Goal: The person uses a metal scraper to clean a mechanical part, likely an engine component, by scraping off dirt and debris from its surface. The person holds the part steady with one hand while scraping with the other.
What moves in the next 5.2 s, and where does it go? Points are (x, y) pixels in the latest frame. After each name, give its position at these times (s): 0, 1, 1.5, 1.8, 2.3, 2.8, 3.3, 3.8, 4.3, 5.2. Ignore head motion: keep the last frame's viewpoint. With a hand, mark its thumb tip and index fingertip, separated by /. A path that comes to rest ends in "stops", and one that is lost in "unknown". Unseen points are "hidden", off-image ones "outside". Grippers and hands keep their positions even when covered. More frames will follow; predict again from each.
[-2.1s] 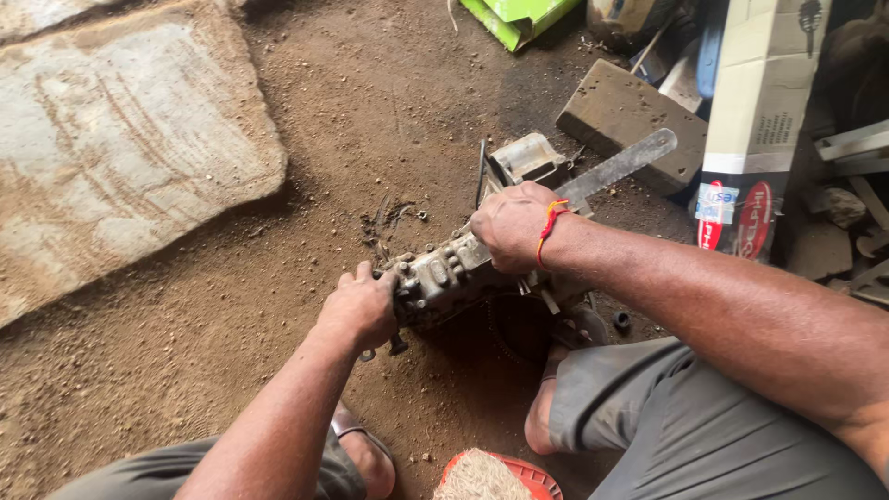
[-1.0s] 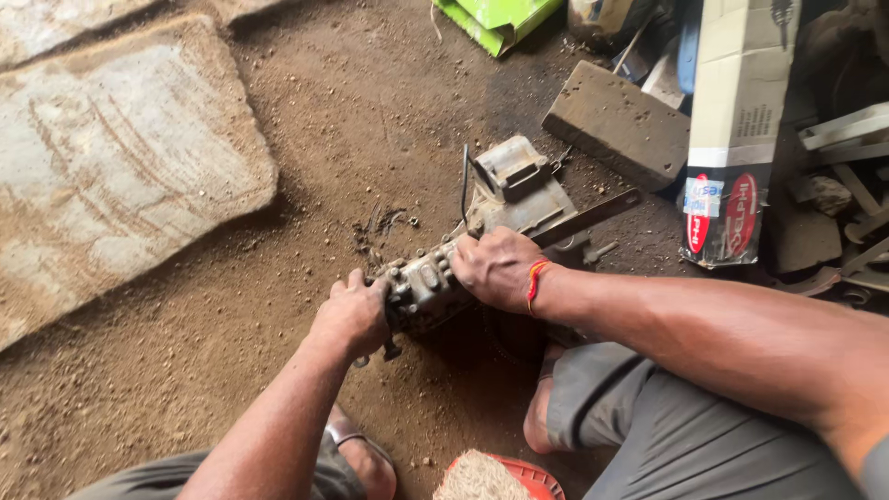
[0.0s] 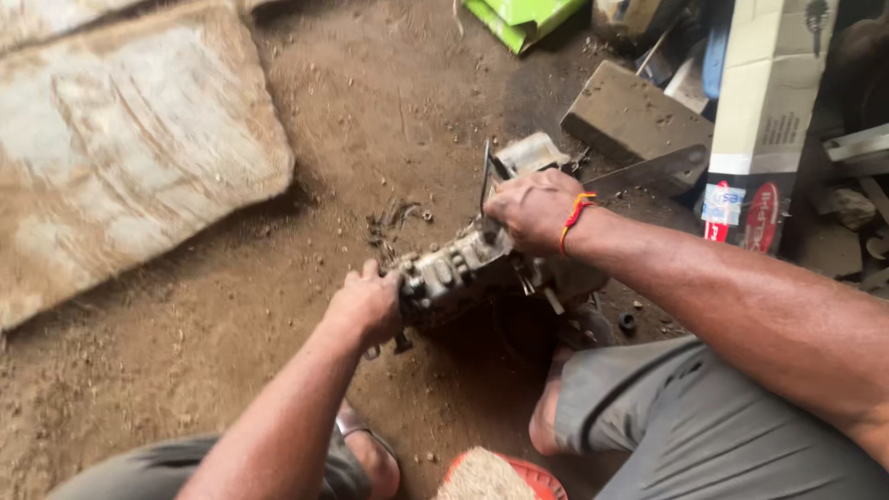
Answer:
flat metal scraper blade: (589, 189) (575, 190) (568, 192) (568, 187) (573, 170) (553, 158) (551, 156) (555, 159) (559, 166) (529, 226)
right hand: (512, 225)/(500, 222) (507, 233)/(492, 227) (494, 232)/(486, 229) (499, 230)/(496, 227) (509, 224)/(497, 219) (508, 235)/(508, 237) (505, 234)/(499, 236) (506, 233)/(502, 235) (493, 230)/(492, 228) (496, 198)/(454, 177)

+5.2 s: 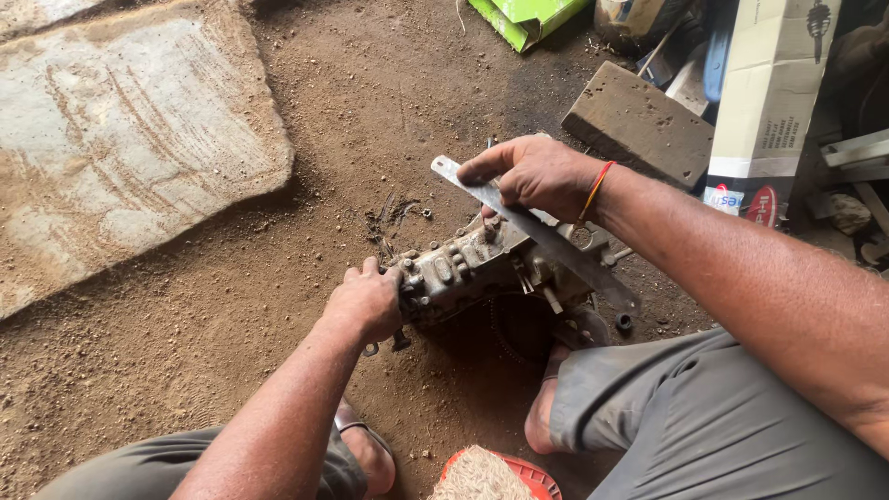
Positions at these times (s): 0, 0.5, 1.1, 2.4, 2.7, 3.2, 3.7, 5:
flat metal scraper blade: (533, 229) (480, 197) (659, 132) (617, 158) (611, 160) (605, 160) (599, 147) (574, 150)
right hand: (502, 200)/(460, 179) (494, 205)/(471, 192) (541, 194)/(532, 184) (547, 218)/(549, 217) (536, 216)/(540, 213) (524, 205)/(526, 207) (527, 209)/(533, 207) (512, 213)/(512, 213)

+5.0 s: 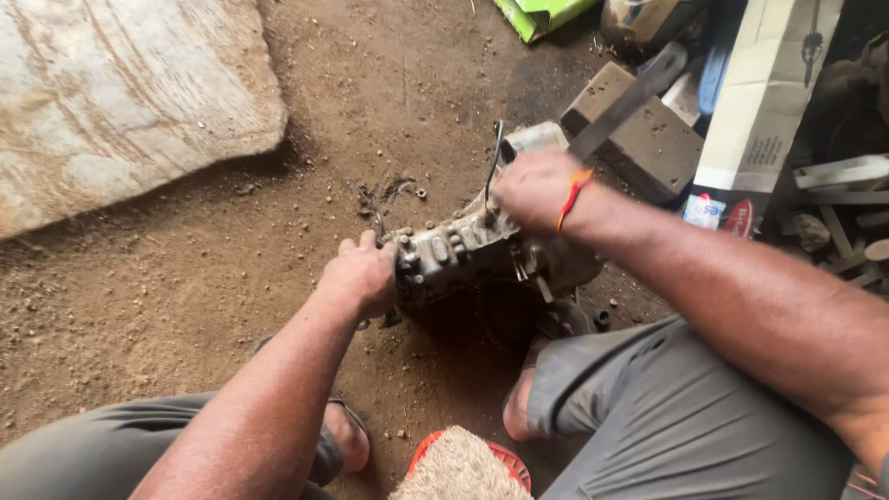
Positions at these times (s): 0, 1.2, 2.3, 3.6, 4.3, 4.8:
flat metal scraper blade: (589, 140) (604, 136) (634, 126) (639, 114) (647, 91) (645, 105)
right hand: (520, 197)/(519, 197) (540, 199)/(537, 201) (550, 203)/(551, 196) (553, 191)/(542, 193) (561, 189)/(548, 184) (549, 188)/(559, 180)

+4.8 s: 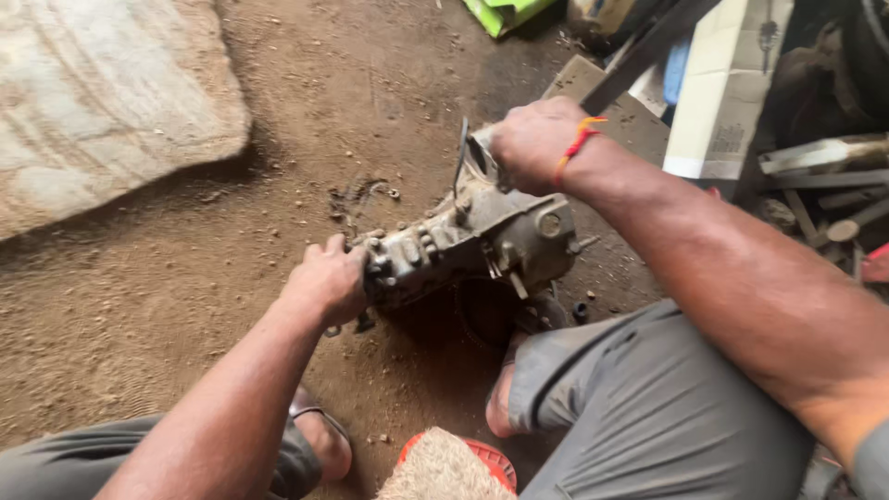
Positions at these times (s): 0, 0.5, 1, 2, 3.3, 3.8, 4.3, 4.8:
flat metal scraper blade: (606, 92) (596, 118) (601, 132) (573, 125) (551, 128) (564, 143) (557, 149) (552, 177)
right hand: (516, 181)/(526, 172) (518, 186)/(517, 183) (526, 199)/(501, 193) (505, 200)/(507, 204) (495, 201)/(495, 204) (484, 207)/(481, 203) (501, 207)/(492, 215) (482, 222)/(473, 226)

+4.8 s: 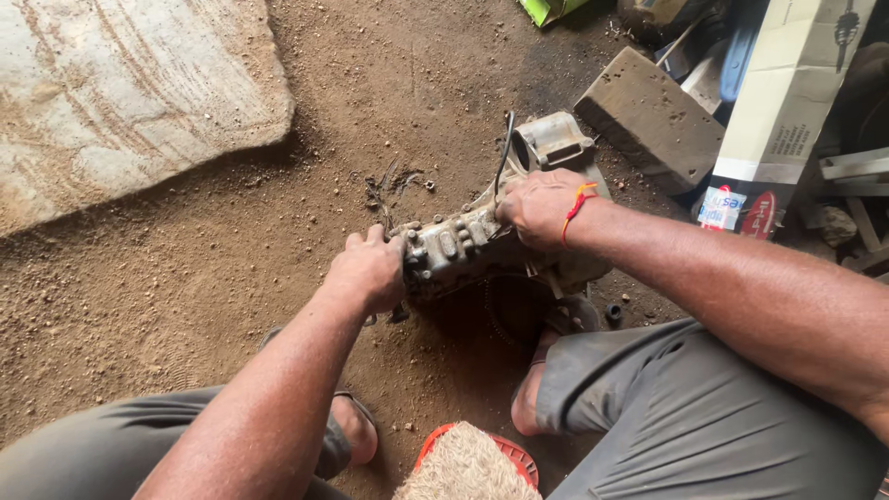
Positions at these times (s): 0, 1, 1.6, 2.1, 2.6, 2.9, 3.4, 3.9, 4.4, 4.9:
flat metal scraper blade: (600, 182) (607, 175) (607, 169) (603, 175) (616, 158) (629, 141) (539, 56) (553, 126) (530, 150) (556, 111)
left hand: (384, 278)/(396, 242) (385, 282)/(398, 240) (385, 277)/(400, 238) (386, 275)/(400, 235) (387, 275)/(399, 235) (416, 241)/(411, 212) (433, 148)/(422, 170) (435, 202)/(413, 208) (423, 203)/(416, 188) (427, 204)/(421, 189)
right hand: (523, 222)/(513, 226) (528, 214)/(508, 211) (524, 220)/(503, 217) (519, 220)/(498, 213) (519, 194)/(510, 182) (526, 176)/(519, 180) (509, 165)/(537, 150) (532, 132)/(549, 108) (515, 161)/(525, 143) (528, 151)/(550, 137)

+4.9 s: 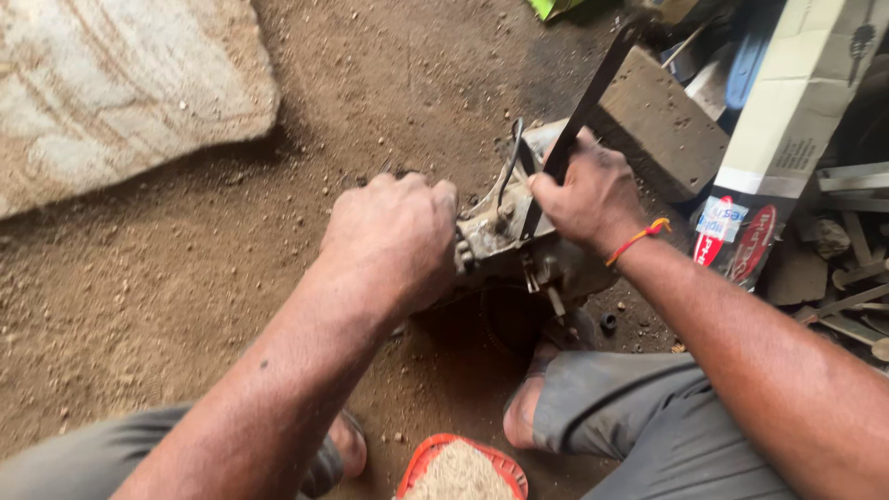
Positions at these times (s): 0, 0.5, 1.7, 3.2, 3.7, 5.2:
flat metal scraper blade: (569, 135) (532, 182) (553, 141) (532, 166) (509, 171) (525, 166)
right hand: (539, 177)/(561, 161) (511, 202)/(520, 190) (519, 190)/(527, 183) (490, 196)/(511, 188) (489, 210)/(492, 203) (490, 214)/(494, 207)

